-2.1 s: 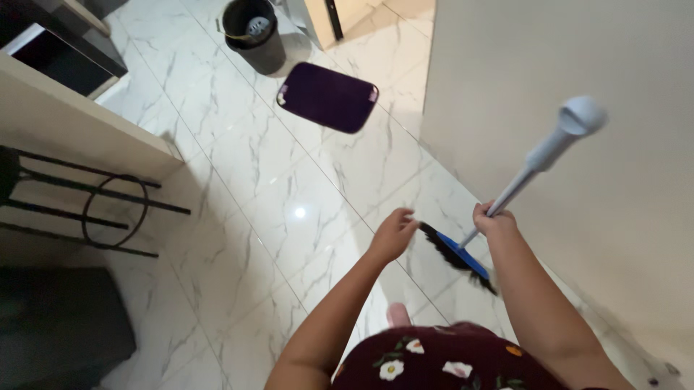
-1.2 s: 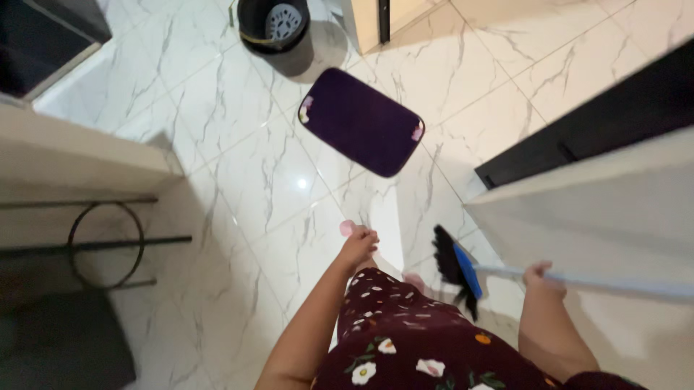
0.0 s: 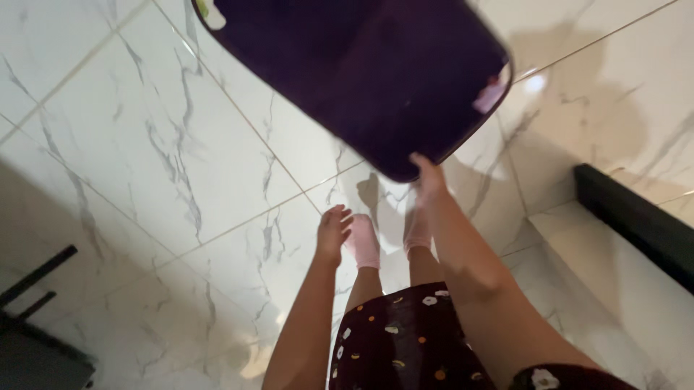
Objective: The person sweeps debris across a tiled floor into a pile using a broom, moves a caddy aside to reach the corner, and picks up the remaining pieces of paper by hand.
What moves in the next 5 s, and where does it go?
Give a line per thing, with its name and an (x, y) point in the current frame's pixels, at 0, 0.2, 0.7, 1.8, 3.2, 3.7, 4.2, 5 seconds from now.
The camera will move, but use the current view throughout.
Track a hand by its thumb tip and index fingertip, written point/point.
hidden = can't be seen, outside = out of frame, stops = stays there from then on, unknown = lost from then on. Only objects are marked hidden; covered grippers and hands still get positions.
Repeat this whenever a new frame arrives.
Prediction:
blue broom with black bristles: (481, 270) (481, 270) (481, 270) (481, 270) (481, 270) (481, 270) (481, 270) (543, 340)
dark purple floor mat: (358, 60) (360, 114) (316, 271) outside outside outside stops
left hand: (338, 209)/(342, 208) (309, 164)/(326, 158) unknown
right hand: (413, 155)/(414, 152) (432, 194)/(427, 193) outside unknown

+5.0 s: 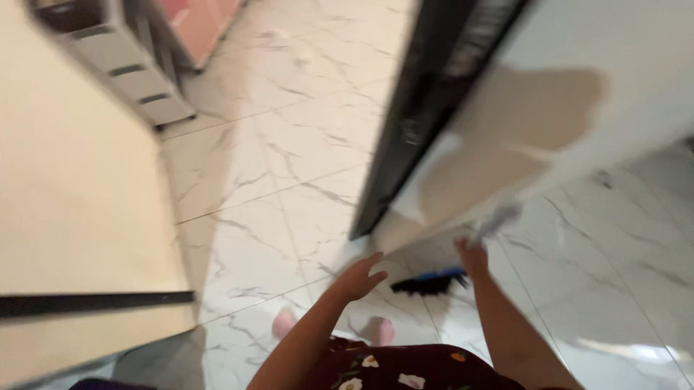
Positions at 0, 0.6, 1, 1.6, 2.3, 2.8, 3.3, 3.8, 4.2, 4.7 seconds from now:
blue broom with black bristles: (473, 245) (134, 108) outside outside outside outside outside outside outside outside
left hand: (386, 274)/(381, 251) (211, 150)/(217, 139) (215, 46)/(211, 43) outside outside outside outside outside outside outside
right hand: (449, 239)/(454, 229) (211, 201)/(217, 202) (237, 121)/(239, 121) (289, 10)/(289, 5) outside outside outside outside outside outside

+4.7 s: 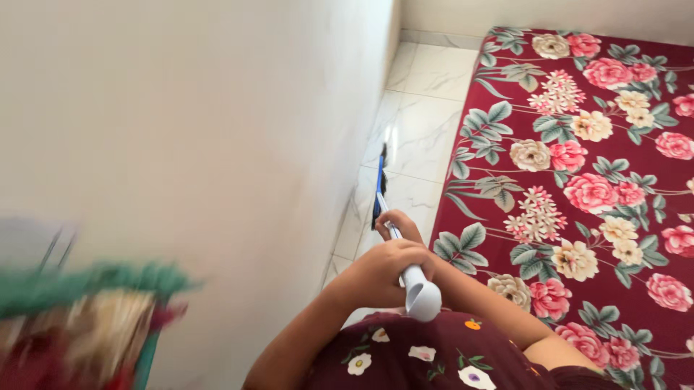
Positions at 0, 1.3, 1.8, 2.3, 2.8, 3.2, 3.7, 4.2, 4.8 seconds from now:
blue broom with black bristles: (388, 220) outside outside (437, 12) outside outside (414, 3) (433, 30) outside
left hand: (422, 299)/(425, 277) outside outside outside outside outside outside outside outside
right hand: (378, 228)/(385, 221) (445, 9)/(445, 15) (434, 5)/(441, 7) (424, 57)/(430, 59) (423, 14)/(430, 14) (428, 25)/(428, 25) (437, 43)/(434, 43) (447, 67)/(444, 67) (467, 31)/(462, 29)

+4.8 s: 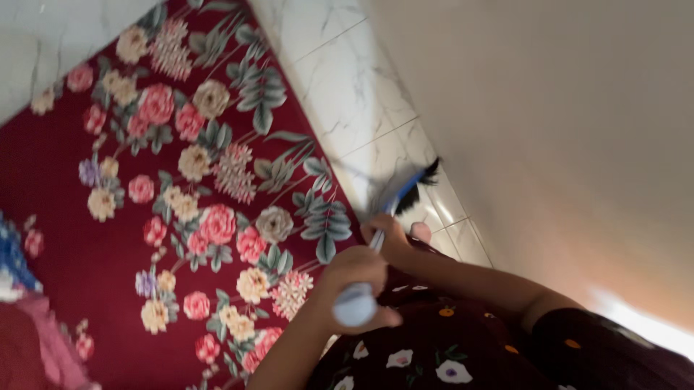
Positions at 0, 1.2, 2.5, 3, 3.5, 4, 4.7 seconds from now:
blue broom with black bristles: (381, 232) (260, 92) outside outside outside outside outside
left hand: (404, 322)/(385, 284) (212, 118)/(181, 110) outside outside outside outside outside
right hand: (362, 232)/(369, 232) (273, 135)/(282, 138) outside outside outside outside outside

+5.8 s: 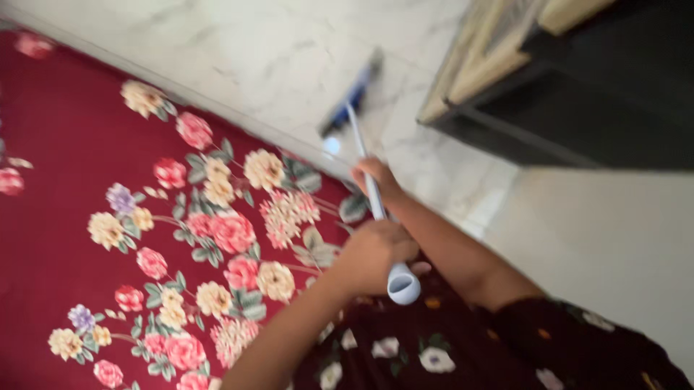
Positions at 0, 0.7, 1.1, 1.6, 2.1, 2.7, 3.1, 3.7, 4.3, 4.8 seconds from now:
blue broom with black bristles: (368, 173) (480, 327) outside outside outside (470, 333) (461, 305) (424, 293) (399, 203) (413, 175)
left hand: (429, 274)/(410, 258) outside outside outside outside outside outside/(452, 376) outside (439, 286)/(420, 281) (480, 269)/(442, 248)
right hand: (351, 172)/(359, 177) (425, 284)/(438, 291) outside (441, 365)/(448, 375) (425, 377)/(437, 388) (433, 286)/(446, 297) (433, 279)/(441, 289) (393, 277)/(404, 288) (372, 201)/(381, 203) (388, 186)/(403, 189)

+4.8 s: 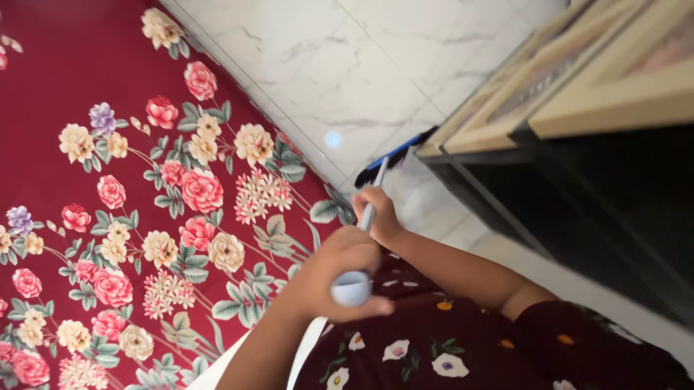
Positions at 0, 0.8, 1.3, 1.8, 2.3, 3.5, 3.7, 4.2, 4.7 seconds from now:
blue broom with black bristles: (372, 202) (343, 41) outside outside outside outside outside outside outside
left hand: (386, 311)/(360, 281) (358, 77)/(345, 62) outside outside outside outside outside outside outside
right hand: (353, 200)/(365, 208) (335, 80)/(342, 82) (384, 7)/(403, 0) outside outside outside outside outside outside

